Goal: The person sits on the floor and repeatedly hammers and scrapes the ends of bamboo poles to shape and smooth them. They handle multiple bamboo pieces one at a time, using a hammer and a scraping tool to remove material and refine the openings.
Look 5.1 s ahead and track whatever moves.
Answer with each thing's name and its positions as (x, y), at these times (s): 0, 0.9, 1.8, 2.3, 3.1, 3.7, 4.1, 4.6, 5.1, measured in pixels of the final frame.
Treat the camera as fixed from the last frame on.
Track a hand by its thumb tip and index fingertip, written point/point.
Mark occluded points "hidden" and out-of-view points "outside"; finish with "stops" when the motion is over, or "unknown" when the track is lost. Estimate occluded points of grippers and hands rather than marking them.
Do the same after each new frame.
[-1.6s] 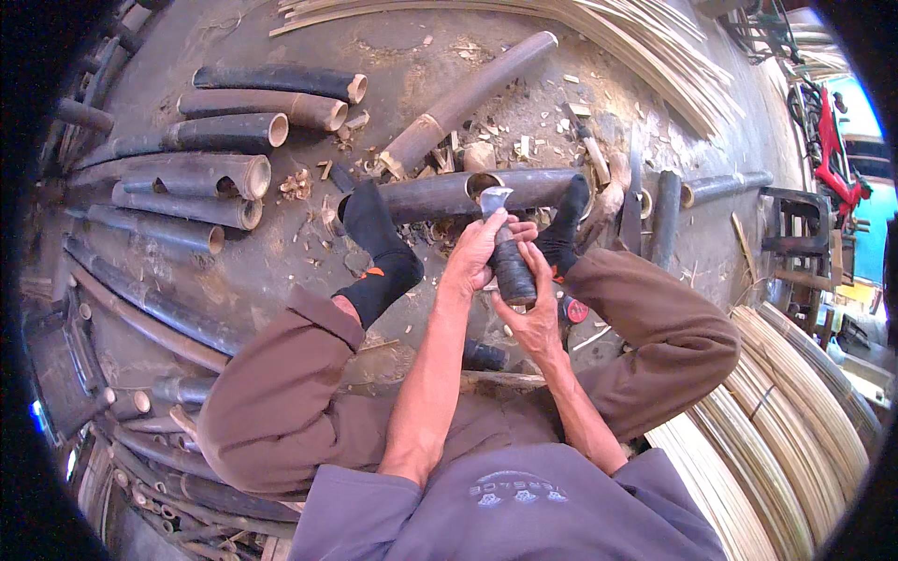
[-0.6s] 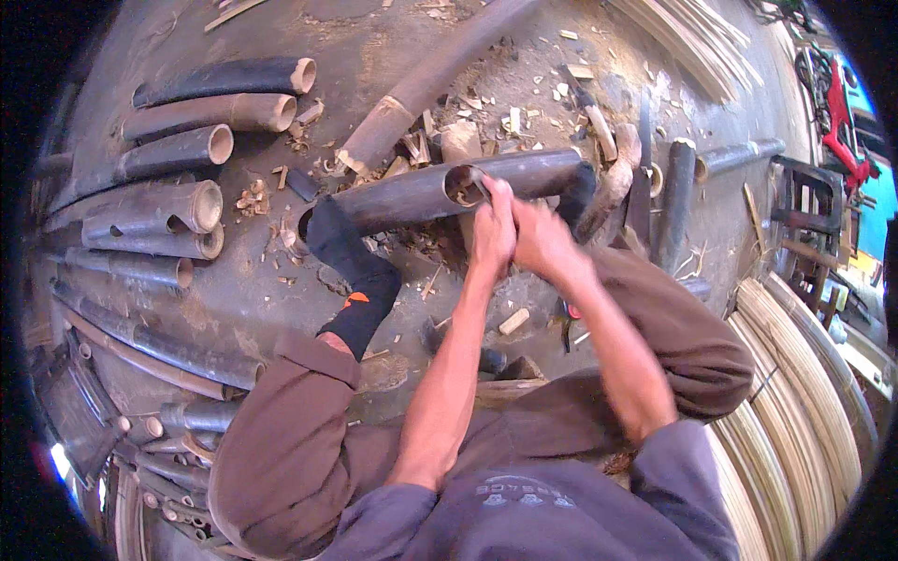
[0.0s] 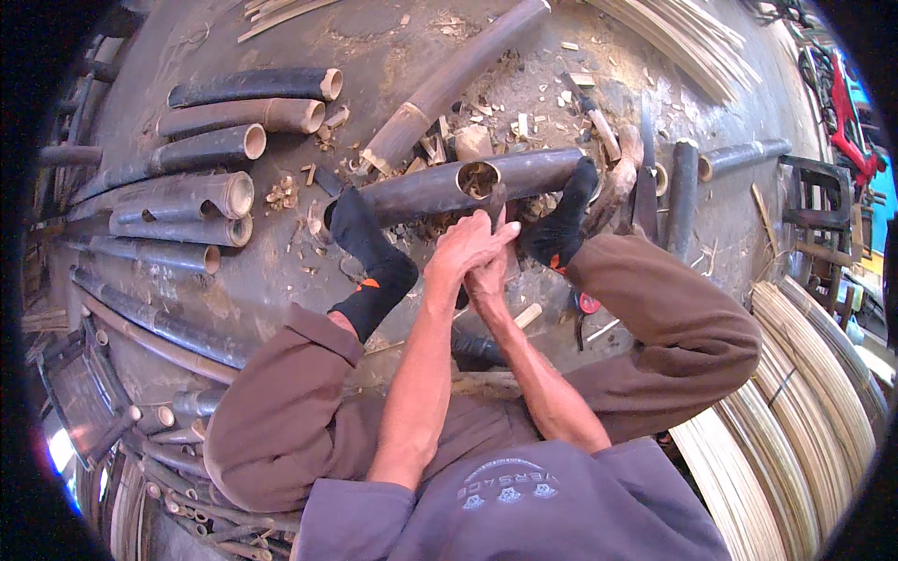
carving knife with black wrapped handle: (492, 227) (497, 236) (502, 219) (492, 234) (474, 241) (476, 234) (511, 174) (419, 175) (527, 221)
left hand: (518, 226)/(480, 232) (515, 204)/(493, 227) (488, 194)/(487, 214) (482, 202)/(487, 219) (465, 203)/(466, 228) (509, 217)/(463, 238) (491, 147)/(525, 159) (389, 137)/(386, 149) (430, 134)/(435, 139)
right hand: (463, 238)/(499, 204) (481, 228)/(483, 216) (496, 240)/(477, 201) (477, 248)/(466, 205) (457, 242)/(461, 193) (463, 212)/(484, 191) (505, 193)/(503, 180) (452, 150)/(446, 158) (544, 266)/(533, 200)

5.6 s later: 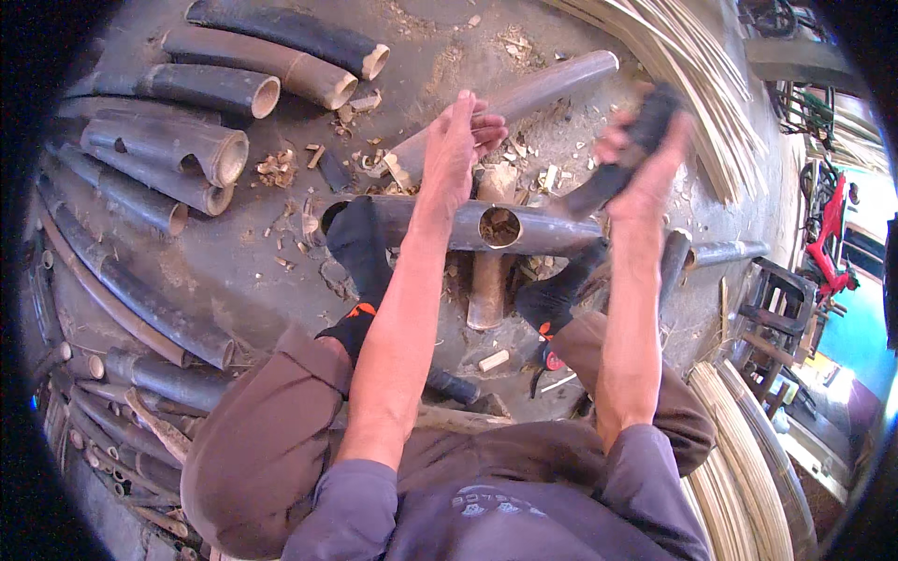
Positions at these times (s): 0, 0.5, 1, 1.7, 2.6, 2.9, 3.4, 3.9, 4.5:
carving knife with black wrapped handle: (624, 157) (486, 167) (560, 200) (497, 168) (491, 158) (553, 223) (465, 183) (608, 210) (497, 285)
left hand: (465, 96)/(484, 106) (456, 98)/(462, 105) (612, 154)/(609, 161) (524, 92)/(518, 103) (481, 104)/(500, 111) (622, 205)/(623, 210) (446, 117)/(440, 115) (538, 222)/(565, 267) (525, 275)/(486, 259)
right hand: (687, 115)/(640, 100) (478, 113)/(468, 123) (603, 167)/(591, 160) (528, 117)/(506, 108) (490, 125)/(492, 123) (602, 213)/(596, 208) (467, 123)/(437, 131) (636, 212)/(639, 192) (469, 278)/(507, 248)

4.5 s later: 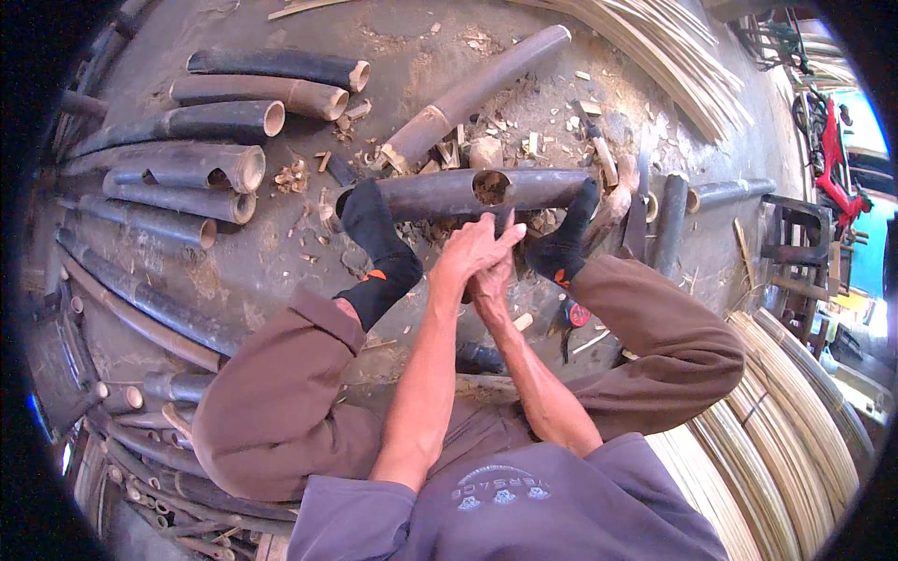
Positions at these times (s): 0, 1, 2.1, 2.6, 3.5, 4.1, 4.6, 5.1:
carving knife with black wrapped handle: (498, 241) (521, 248) (514, 238) (498, 241) (514, 281) (505, 319) (496, 321) (482, 306)
long brown bamboo pole: (473, 93) (473, 93) (473, 93) (473, 93) (486, 82) (461, 39) (392, 84) (486, 57)
left hand: (521, 226)/(487, 226) (532, 206)/(512, 233) (503, 208)/(478, 230) (481, 209)/(472, 236) (422, 159)/(399, 127) (476, 0)/(471, 13) (447, 92)/(391, 67) (542, 136)/(462, 81)
right hand: (468, 234)/(500, 206) (505, 237)/(508, 224) (487, 244)/(486, 212) (478, 254)/(478, 211) (495, 280)/(505, 248) (482, 316)/(499, 276) (476, 309)/(492, 272) (464, 311)/(476, 270)

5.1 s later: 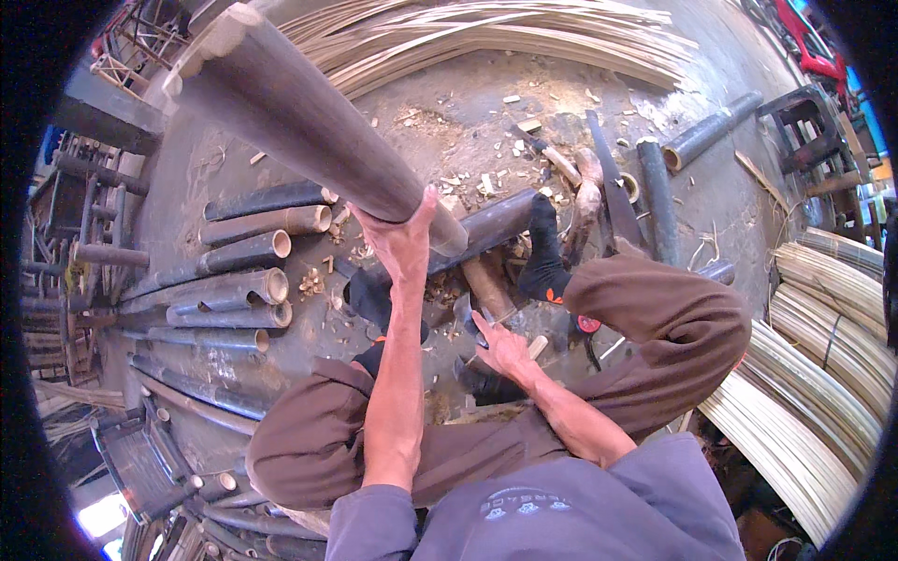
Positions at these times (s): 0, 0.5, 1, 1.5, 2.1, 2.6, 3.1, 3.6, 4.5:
long brown bamboo pole: (358, 157) (371, 169) (364, 181) (359, 152) (341, 175) (392, 142) (387, 156) (377, 172) (381, 146)
curved wooden club mallet: (585, 199) (585, 199) (583, 196) (582, 75) (120, 106) (172, 83) (222, 69) (268, 61) (564, 227)
left hand: (429, 189)/(357, 180) (450, 201)/(370, 188) (387, 193)/(342, 150) (397, 140)/(331, 105) (423, 126)/(360, 97) (391, 154)/(333, 128) (407, 159)/(348, 134) (413, 157)/(349, 136) (402, 142)/(357, 117)
right hand: (478, 349)/(479, 310) (517, 261)/(520, 247) (565, 214)/(592, 219) (575, 121)/(602, 104) unknown

